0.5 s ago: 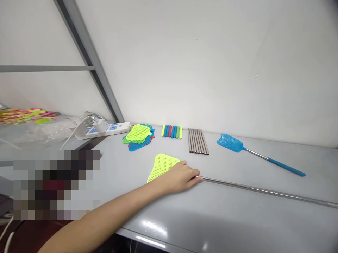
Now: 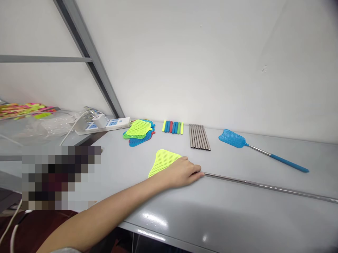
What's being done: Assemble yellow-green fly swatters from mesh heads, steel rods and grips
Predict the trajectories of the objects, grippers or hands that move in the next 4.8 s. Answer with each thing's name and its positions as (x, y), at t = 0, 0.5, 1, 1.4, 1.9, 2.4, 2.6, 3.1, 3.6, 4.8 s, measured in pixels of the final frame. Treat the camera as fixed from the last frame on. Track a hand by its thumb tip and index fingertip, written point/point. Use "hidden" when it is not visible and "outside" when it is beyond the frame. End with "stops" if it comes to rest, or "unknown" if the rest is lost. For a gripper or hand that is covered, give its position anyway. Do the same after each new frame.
yellow-green fly swatter with telescopic steel rod: (248, 183) (246, 183) (252, 184) (254, 185) (251, 186) (256, 190) (257, 192) (254, 187) (254, 189) (240, 174)
left hand: (204, 175)/(193, 177) (202, 175)/(193, 178) (203, 175)/(193, 178) (195, 173)/(184, 175) (202, 180)/(191, 182) (202, 180)/(192, 183) (202, 179)/(191, 181) (199, 175)/(189, 177) (199, 177)/(188, 179) (196, 165)/(186, 168)

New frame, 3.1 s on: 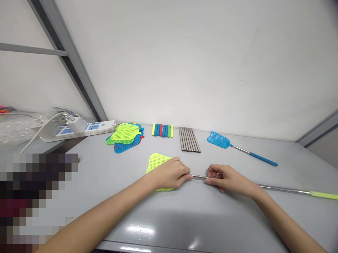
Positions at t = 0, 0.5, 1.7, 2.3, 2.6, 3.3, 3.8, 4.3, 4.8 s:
yellow-green fly swatter with telescopic steel rod: (242, 184) (242, 186) (229, 174) (232, 170) (231, 170) (232, 176) (236, 178) (236, 178) (237, 180)
left hand: (193, 178)/(182, 182) (193, 180)/(182, 184) (189, 168)/(179, 172) (170, 141)/(165, 135) (168, 143)/(161, 144) (171, 144)/(164, 145) (172, 146)/(165, 146) (173, 147)/(166, 147) (170, 151)/(165, 150)
right hand: (207, 180)/(212, 182) (206, 180)/(215, 184) (218, 175)/(222, 177) (220, 168)/(223, 173) (219, 168)/(223, 176) (217, 171)/(226, 182) (215, 172)/(220, 179) (213, 174)/(223, 178) (213, 175)/(223, 181)

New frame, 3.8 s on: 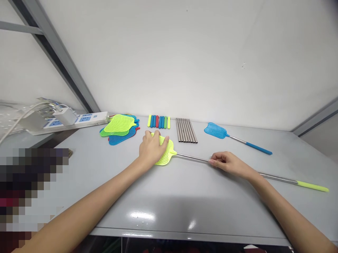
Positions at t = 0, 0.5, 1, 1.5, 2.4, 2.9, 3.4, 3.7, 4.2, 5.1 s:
yellow-green fly swatter with telescopic steel rod: (230, 167) (230, 167) (231, 169) (226, 170) (229, 163) (230, 162) (230, 162) (232, 164) (232, 162) (237, 169)
left hand: (168, 137)/(160, 137) (168, 138)/(161, 138) (166, 142)/(160, 141) (158, 151)/(159, 144) (160, 144)/(161, 142) (160, 141)/(161, 140) (160, 141)/(161, 140) (163, 141)/(163, 140) stops

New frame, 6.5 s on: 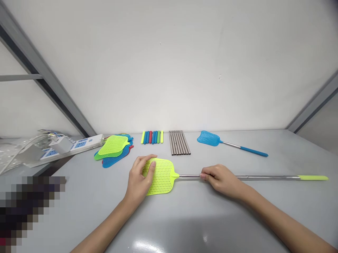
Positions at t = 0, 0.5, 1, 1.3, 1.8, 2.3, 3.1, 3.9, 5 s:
yellow-green fly swatter with telescopic steel rod: (231, 177) (232, 177) (233, 177) (234, 177) (219, 173) (217, 169) (222, 168) (215, 177) (220, 187)
left hand: (155, 163)/(157, 158) (156, 162)/(159, 158) (161, 167)/(162, 160) (161, 164)/(161, 160) (141, 155)/(146, 155) (142, 155)/(143, 155) (163, 171)/(165, 171) (164, 181)/(159, 190) (176, 188)/(169, 194)
right hand: (203, 174)/(208, 184) (200, 178)/(206, 181) (203, 176)/(207, 185) (201, 176)/(206, 186) (205, 173)/(208, 180) (208, 170)/(215, 177) (207, 168)/(217, 175) (204, 176)/(210, 185) (201, 185)/(208, 196)

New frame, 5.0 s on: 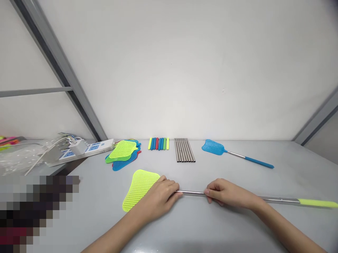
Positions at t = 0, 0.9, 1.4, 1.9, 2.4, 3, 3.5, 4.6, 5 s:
yellow-green fly swatter with telescopic steel rod: (224, 195) (215, 189) (211, 184) (211, 188) (212, 188) (209, 185) stops
left hand: (182, 193)/(175, 199) (177, 189)/(170, 197) (174, 188)/(168, 197) (171, 190)/(166, 197) (173, 188)/(167, 195) stops
right hand: (206, 191)/(213, 204) (213, 191)/(217, 194) (215, 181)/(223, 190) (210, 184)/(221, 194) (209, 184)/(219, 197) (208, 187)/(218, 188) (209, 183)/(218, 188) (210, 187)/(218, 185) (209, 185)/(220, 187)

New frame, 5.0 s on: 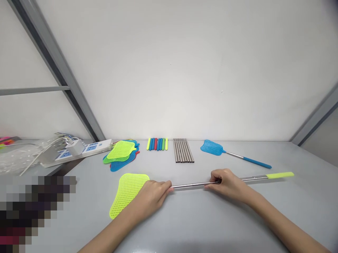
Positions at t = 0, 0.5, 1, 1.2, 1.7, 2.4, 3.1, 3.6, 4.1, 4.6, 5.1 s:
yellow-green fly swatter with telescopic steel rod: (207, 183) (205, 188) (206, 191) (206, 190) (207, 189) (203, 184) (200, 186) (202, 191) (204, 191) (205, 189) (211, 195)
left hand: (172, 188)/(165, 195) (173, 191)/(166, 196) (175, 193)/(169, 199) (177, 193)/(171, 199) (179, 190)/(173, 197) (175, 185)/(169, 194) (173, 189)/(166, 198) (177, 191)/(169, 198) (177, 190)/(170, 197) (179, 190)/(172, 199) (182, 194)/(174, 200)
right hand: (207, 186)/(219, 187) (205, 193)/(217, 193) (203, 196)/(216, 195) (203, 196)/(216, 194) (203, 194)/(214, 194) (211, 188)/(216, 188) (207, 185)/(217, 191) (204, 187)/(214, 198) (201, 192)/(207, 199) (203, 188)/(204, 197) (203, 190)/(210, 204)

